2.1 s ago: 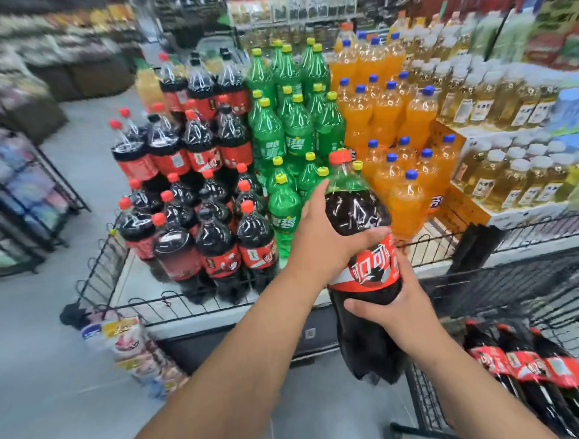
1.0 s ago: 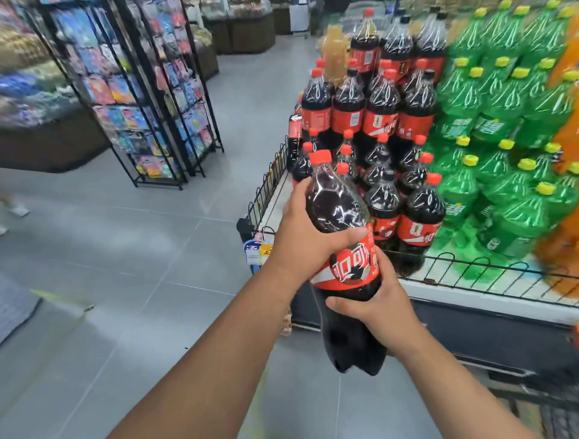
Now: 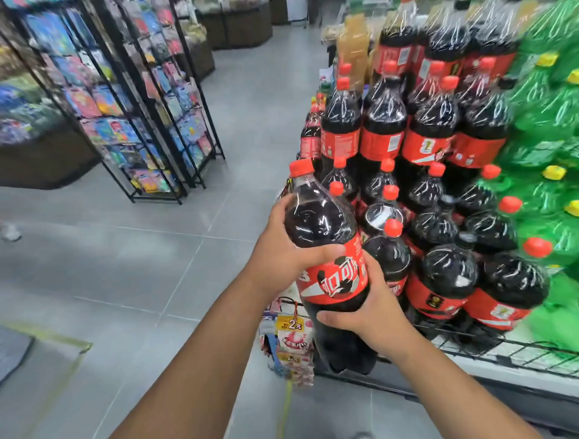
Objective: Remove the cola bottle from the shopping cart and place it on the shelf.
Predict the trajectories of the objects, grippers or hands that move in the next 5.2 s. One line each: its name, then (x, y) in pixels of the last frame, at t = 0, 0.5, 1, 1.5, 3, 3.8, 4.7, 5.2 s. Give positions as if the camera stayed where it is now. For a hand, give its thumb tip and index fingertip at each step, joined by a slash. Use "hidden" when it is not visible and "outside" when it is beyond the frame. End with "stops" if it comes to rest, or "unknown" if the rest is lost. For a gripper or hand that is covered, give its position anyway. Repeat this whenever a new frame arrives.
large cola bottle with red cap and label: (331, 270) (332, 235) (334, 237) (337, 253) (344, 277) (347, 268) stops
left hand: (346, 259)/(304, 197) (342, 232)/(317, 172) (329, 234)/(328, 179) (328, 257)/(334, 203) (328, 279)/(341, 232) (316, 255)/(338, 211) outside/(572, 425) outside
right hand: (321, 324)/(347, 253) (320, 282)/(346, 220) (308, 266)/(344, 221) (303, 278)/(344, 249) (312, 289)/(351, 283) (317, 286)/(352, 262) outside outside

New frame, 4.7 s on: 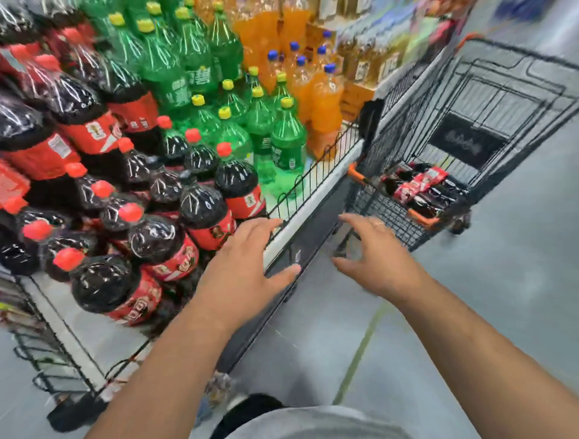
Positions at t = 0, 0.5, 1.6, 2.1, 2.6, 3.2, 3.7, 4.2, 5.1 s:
large cola bottle with red cap and label: (412, 195) (412, 195) (412, 195) (412, 195) (408, 194) (403, 203) (403, 202) (417, 165) (446, 101)
left hand: (300, 265)/(286, 216) (381, 217)/(376, 184) (452, 132)/(445, 118) (426, 153)/(411, 150) (401, 175)/(389, 183) (399, 180)/(390, 189) (402, 178)/(391, 186) (421, 133)/(406, 144) (445, 54)/(422, 62)
right hand: (335, 257)/(342, 212) (414, 223)/(426, 189) (457, 148)/(464, 134) (438, 164)/(444, 159) (410, 195)/(422, 190) (401, 197)/(413, 200) (400, 196)/(411, 196) (412, 164)/(425, 158) (444, 115)/(457, 89)

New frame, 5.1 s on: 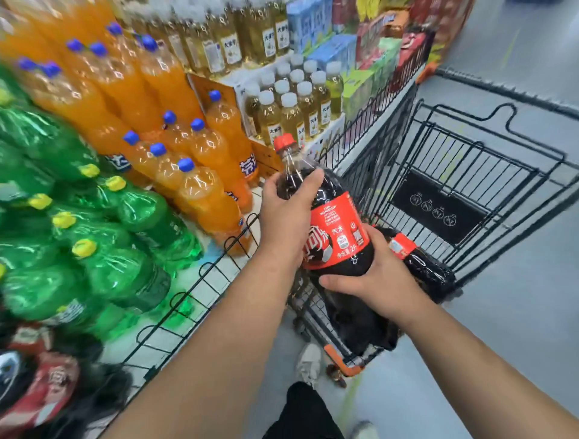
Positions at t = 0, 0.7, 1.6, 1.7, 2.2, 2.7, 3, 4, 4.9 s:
large cola bottle with red cap and label: (337, 243) outside hidden hidden hidden hidden hidden outside outside
left hand: (321, 173)/(296, 175) outside unknown
right hand: (321, 285)/(352, 226) outside/(99, 377) unknown

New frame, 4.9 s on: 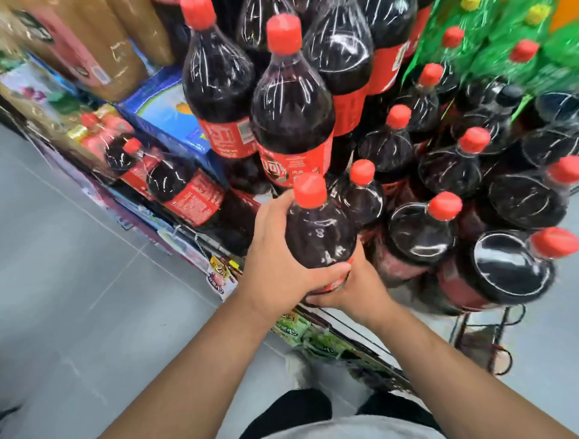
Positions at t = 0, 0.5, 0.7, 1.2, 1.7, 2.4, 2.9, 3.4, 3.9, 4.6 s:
large cola bottle with red cap and label: (321, 243) (327, 258) (329, 256) (333, 259) (332, 256) (344, 276) (344, 276) hidden hidden hidden
left hand: (345, 270)/(308, 192) (339, 290)/(318, 222) (338, 288)/(317, 220) (342, 290)/(322, 221) (342, 291)/(319, 215) (404, 349)/(392, 260) outside outside outside outside
right hand: (309, 307)/(331, 241) (307, 311)/(337, 258) (304, 309)/(336, 255) (307, 311)/(341, 257) (318, 312)/(341, 257) (440, 379)/(469, 264) outside outside outside outside

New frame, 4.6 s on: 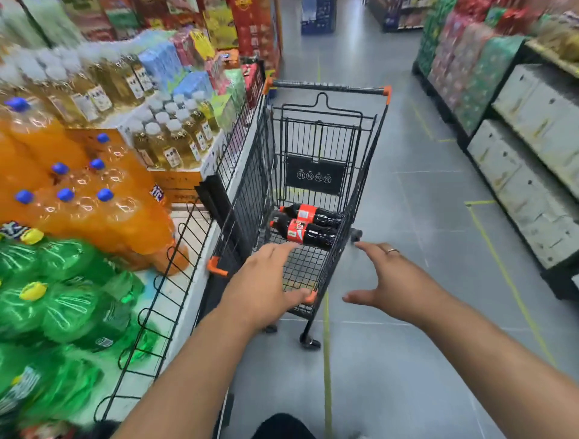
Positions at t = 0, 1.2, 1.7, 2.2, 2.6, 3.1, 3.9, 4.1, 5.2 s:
large cola bottle with red cap and label: (303, 233) (302, 227) (306, 241) (308, 243) (307, 244) (301, 227) (274, 66) (266, 5) outside
left hand: (309, 284)/(296, 235) (292, 221)/(284, 215) (290, 219)/(282, 233) (292, 221)/(283, 231) (292, 221)/(284, 230) (293, 198)/(284, 201) (270, 21)/(253, 14) outside unknown
right hand: (338, 293)/(351, 237) (302, 226)/(310, 214) (306, 239)/(314, 225) (303, 237)/(306, 226) (301, 239)/(305, 229) (291, 226)/(304, 213) (260, 81)/(280, 56) (252, 28)/outside outside

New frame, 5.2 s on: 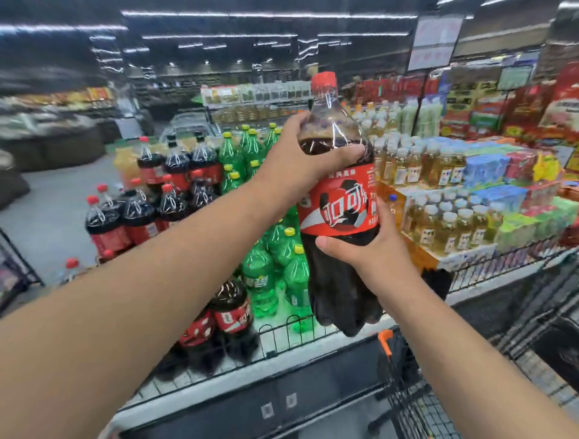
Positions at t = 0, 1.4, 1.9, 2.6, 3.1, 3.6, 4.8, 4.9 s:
large cola bottle with red cap and label: (339, 208) outside outside (21, 306) (48, 306) (72, 321) (80, 321) (79, 321)
left hand: (359, 158)/(313, 121) outside outside (16, 296)/(32, 271) (35, 308)/(46, 272) (48, 332)/(69, 292) (62, 334)/(72, 293) (62, 334)/(71, 293)
right hand: (305, 249)/(348, 195) outside outside/(10, 326) (2, 345)/(42, 301) (27, 348)/(74, 314) (43, 359)/(96, 334) (53, 358)/(101, 332) (53, 359)/(99, 332)

